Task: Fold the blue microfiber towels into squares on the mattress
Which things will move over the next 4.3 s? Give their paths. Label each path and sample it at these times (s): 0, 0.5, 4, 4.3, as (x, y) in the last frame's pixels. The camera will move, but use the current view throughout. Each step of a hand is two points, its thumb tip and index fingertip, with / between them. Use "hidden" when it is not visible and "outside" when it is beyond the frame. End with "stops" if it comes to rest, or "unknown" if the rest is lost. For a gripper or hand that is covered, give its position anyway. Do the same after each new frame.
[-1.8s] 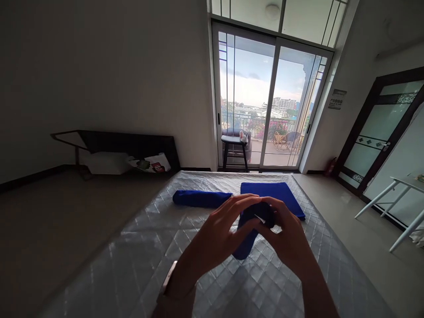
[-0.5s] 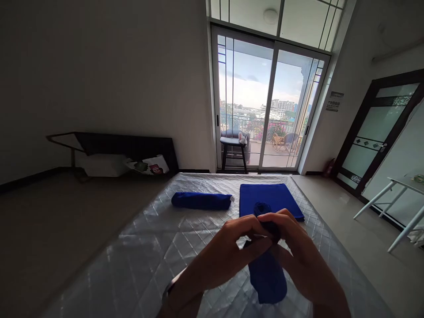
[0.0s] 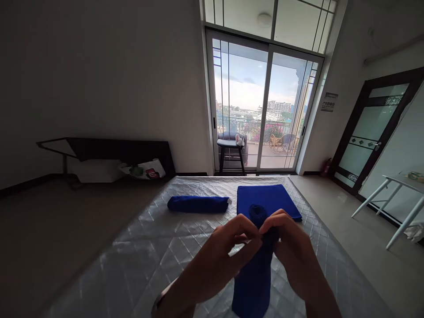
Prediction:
blue microfiber towel: (254, 265) (247, 266) (222, 317) outside
right hand: (272, 244)/(259, 237) (265, 256)/(260, 241) outside (337, 308)/(327, 307)

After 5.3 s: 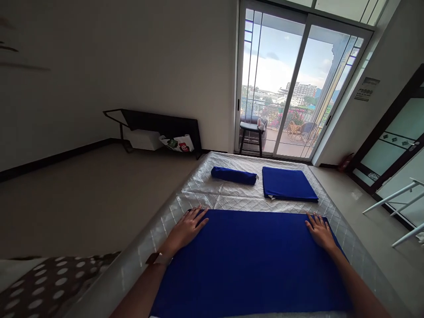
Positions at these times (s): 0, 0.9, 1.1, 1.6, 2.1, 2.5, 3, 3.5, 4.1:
right hand: (307, 221)/(307, 212) (284, 224)/(284, 215) (311, 226)/(314, 220) (307, 220)/(310, 214) (252, 226)/(252, 214) (319, 225)/(321, 216) (311, 220)/(311, 211) (250, 225)/(250, 212) (320, 222)/(323, 214)

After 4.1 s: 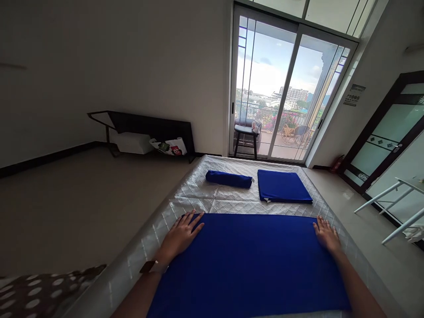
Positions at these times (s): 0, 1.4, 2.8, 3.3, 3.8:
left hand: (201, 224)/(202, 212) (196, 220)/(197, 209) (169, 299)/(183, 281) unknown
right hand: (315, 223)/(318, 215) (308, 222)/(311, 214) (336, 270)/(343, 257) (279, 250)/(281, 232) (310, 238)/(313, 230)

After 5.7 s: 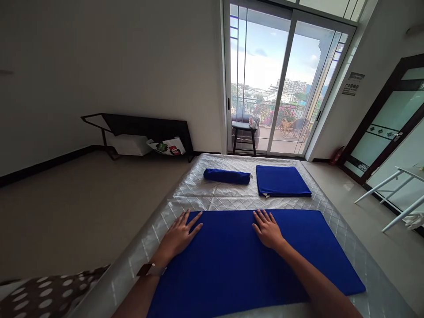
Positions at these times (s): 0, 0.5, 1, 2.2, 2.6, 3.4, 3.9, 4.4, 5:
right hand: (253, 223)/(253, 211) (307, 217)/(309, 213) (273, 216)/(273, 207) (254, 216)/(258, 209) (223, 232)/(223, 218) (305, 217)/(309, 209) (214, 255)/(222, 231) (318, 244)/(321, 236) (223, 263)/(229, 236)

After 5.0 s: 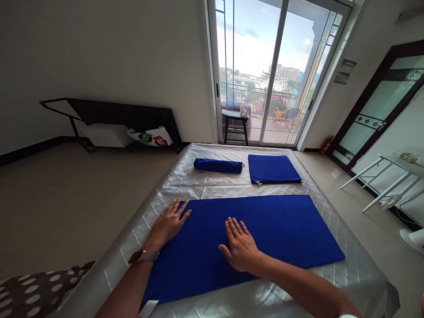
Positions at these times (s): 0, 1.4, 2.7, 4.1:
blue microfiber towel: (245, 238) (245, 238) (240, 236) (213, 242)
left hand: (189, 212)/(186, 200) (197, 203)/(194, 195) (317, 243)/(320, 242) (136, 290)/(145, 281)
right hand: (218, 245)/(223, 222) (305, 193)/(301, 191) (302, 194)/(303, 195) (176, 201)/(167, 203)

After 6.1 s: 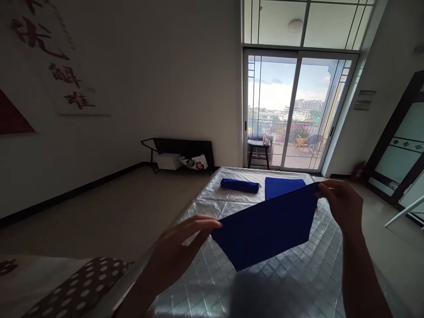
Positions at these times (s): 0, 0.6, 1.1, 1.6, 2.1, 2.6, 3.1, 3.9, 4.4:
blue microfiber towel: (268, 225) (270, 239) (251, 250) (248, 247) (248, 245) (248, 240) (249, 250) (255, 240) (254, 245)
left hand: (212, 227)/(219, 227) (228, 252)/(233, 247) (197, 283)/(204, 280) (200, 280)/(201, 278) (200, 269)/(201, 265) (197, 249)/(196, 248) unknown
right hand: (317, 183)/(321, 182) (258, 177)/(257, 178) (267, 247)/(267, 250) (302, 295)/(292, 281) (290, 289)/(284, 292) (303, 275)/(295, 268) (310, 211)/(304, 205) (300, 272)/(293, 274) (303, 286)/(293, 283)

